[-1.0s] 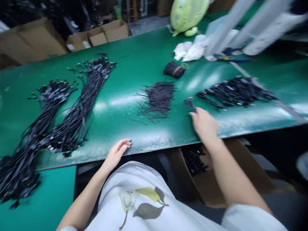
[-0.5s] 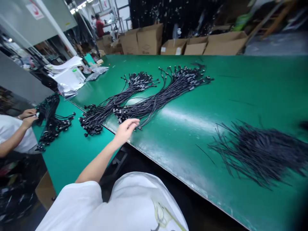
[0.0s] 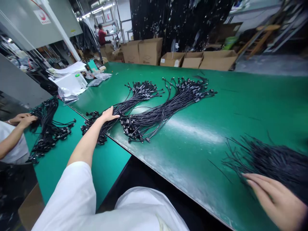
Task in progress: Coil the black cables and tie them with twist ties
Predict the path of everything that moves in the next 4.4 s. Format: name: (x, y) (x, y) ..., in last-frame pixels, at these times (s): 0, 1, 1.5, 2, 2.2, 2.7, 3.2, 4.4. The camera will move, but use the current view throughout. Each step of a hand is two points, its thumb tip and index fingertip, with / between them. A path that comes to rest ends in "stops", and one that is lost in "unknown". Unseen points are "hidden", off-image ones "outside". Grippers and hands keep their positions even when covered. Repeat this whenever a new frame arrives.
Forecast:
single black cable: hidden hidden hidden hidden hidden (154, 82) (142, 95) (141, 53)
left hand: (119, 116)/(113, 105) (136, 86)/(137, 85) (126, 95)/(125, 96) (123, 109)/(122, 103) (135, 104)/(135, 104) (137, 59)/(131, 62) (124, 108)/(122, 114) (110, 103)/(111, 107)

